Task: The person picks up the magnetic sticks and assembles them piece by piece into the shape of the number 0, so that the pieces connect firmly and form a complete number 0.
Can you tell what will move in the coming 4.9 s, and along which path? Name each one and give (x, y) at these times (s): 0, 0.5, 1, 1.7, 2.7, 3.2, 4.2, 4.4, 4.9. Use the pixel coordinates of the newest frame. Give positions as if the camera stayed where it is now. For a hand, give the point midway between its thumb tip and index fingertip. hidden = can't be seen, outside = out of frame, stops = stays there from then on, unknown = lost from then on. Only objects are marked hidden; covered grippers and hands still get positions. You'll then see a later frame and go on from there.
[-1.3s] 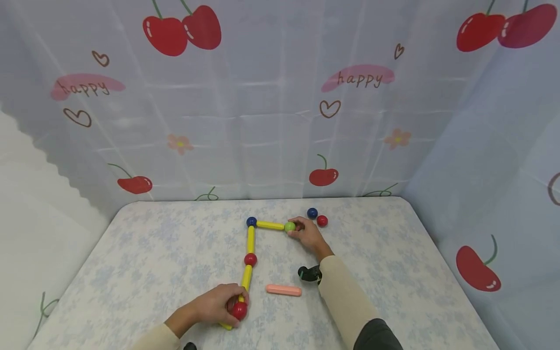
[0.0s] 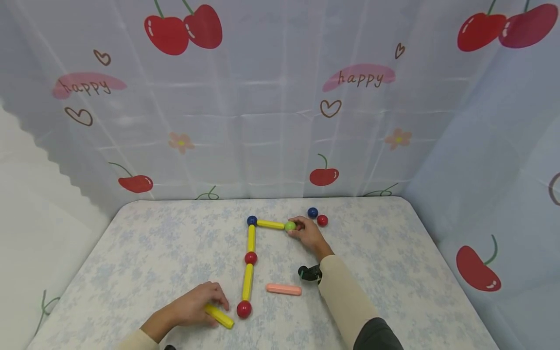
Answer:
yellow magnetic stick: (220, 316) (218, 316) (251, 311) (275, 315) (270, 316) stops
left hand: (226, 319) (223, 318) (256, 314) (278, 319) (270, 319) (256, 312) (251, 309) stops
right hand: (291, 226) (291, 226) (291, 226) (291, 226) (291, 226) (291, 226) (291, 226) (295, 222) (323, 217)

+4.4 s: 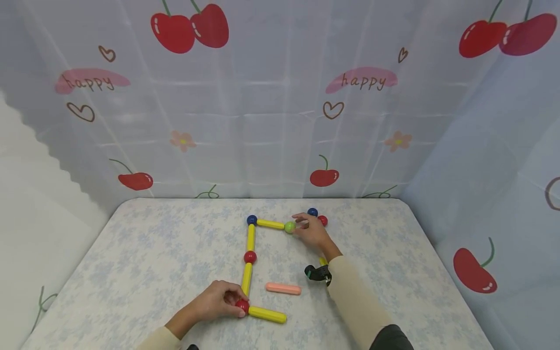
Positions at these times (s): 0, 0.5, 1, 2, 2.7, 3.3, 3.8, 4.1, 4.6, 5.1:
red magnetic ball: (323, 221) (322, 221) (322, 222) (303, 285) (298, 315) (293, 320) stops
right hand: (295, 223) (323, 218) (322, 222) (301, 286) (299, 317) (295, 320) (295, 314) (293, 293) (282, 285) (274, 289)

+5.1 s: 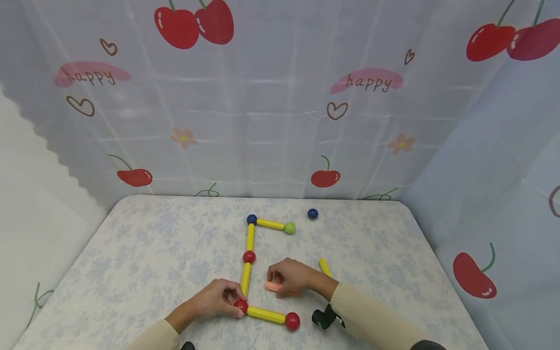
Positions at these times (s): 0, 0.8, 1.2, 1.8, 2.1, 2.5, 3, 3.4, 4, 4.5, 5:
red magnetic ball: (292, 321) (292, 321) (292, 321) (292, 321) (293, 314) (292, 309) stops
pink magnetic stick: (280, 288) (290, 282) (294, 286) (293, 290) (291, 286) stops
right hand: (273, 289) (287, 271) (293, 276) (292, 280) (289, 275) (288, 271) (289, 271) (290, 268) (307, 234) (317, 215) (313, 209)

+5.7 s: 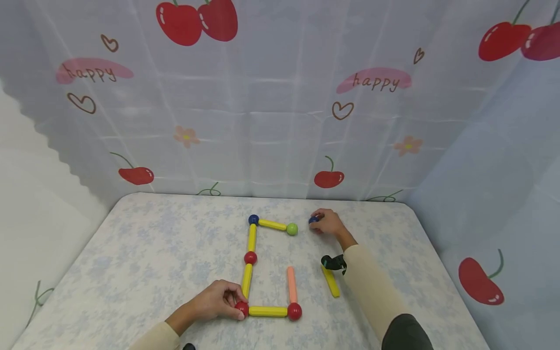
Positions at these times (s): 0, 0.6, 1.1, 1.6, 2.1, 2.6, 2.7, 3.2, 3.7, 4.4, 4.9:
blue magnetic ball: (314, 222) (308, 241) (293, 254) (289, 258) stops
yellow magnetic stick: (331, 280) (331, 280) (331, 280) (331, 280) (331, 280) (331, 280) (331, 280) (331, 280) (332, 281) (322, 266) (299, 248)
right hand: (313, 221) (308, 240) (292, 254) (288, 259) (289, 260) (290, 259) (290, 259) (309, 252) (324, 267) (318, 255) (300, 238)

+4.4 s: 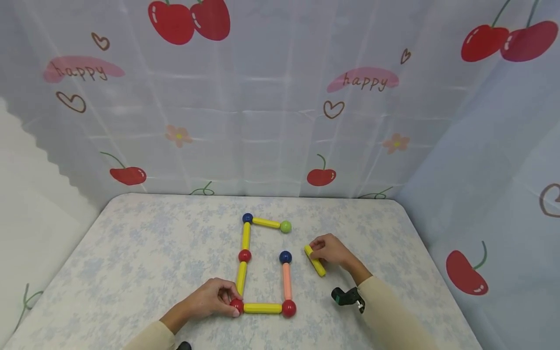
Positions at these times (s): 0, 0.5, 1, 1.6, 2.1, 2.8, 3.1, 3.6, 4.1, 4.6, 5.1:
yellow magnetic stick: (315, 261) (294, 244) (286, 237) stops
left hand: (243, 306) (243, 306) (243, 306) (243, 307) (243, 307) (244, 297) (244, 274) stops
right hand: (311, 252) (293, 236) (287, 230) stops

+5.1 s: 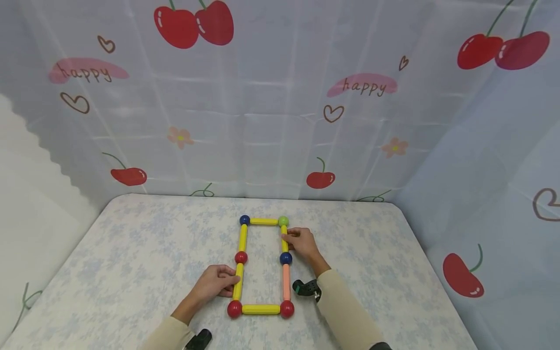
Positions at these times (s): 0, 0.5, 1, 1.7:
left hand: (242, 277) (229, 272) (212, 257) (209, 253)
right hand: (286, 233) (301, 235) (317, 246) (322, 244)

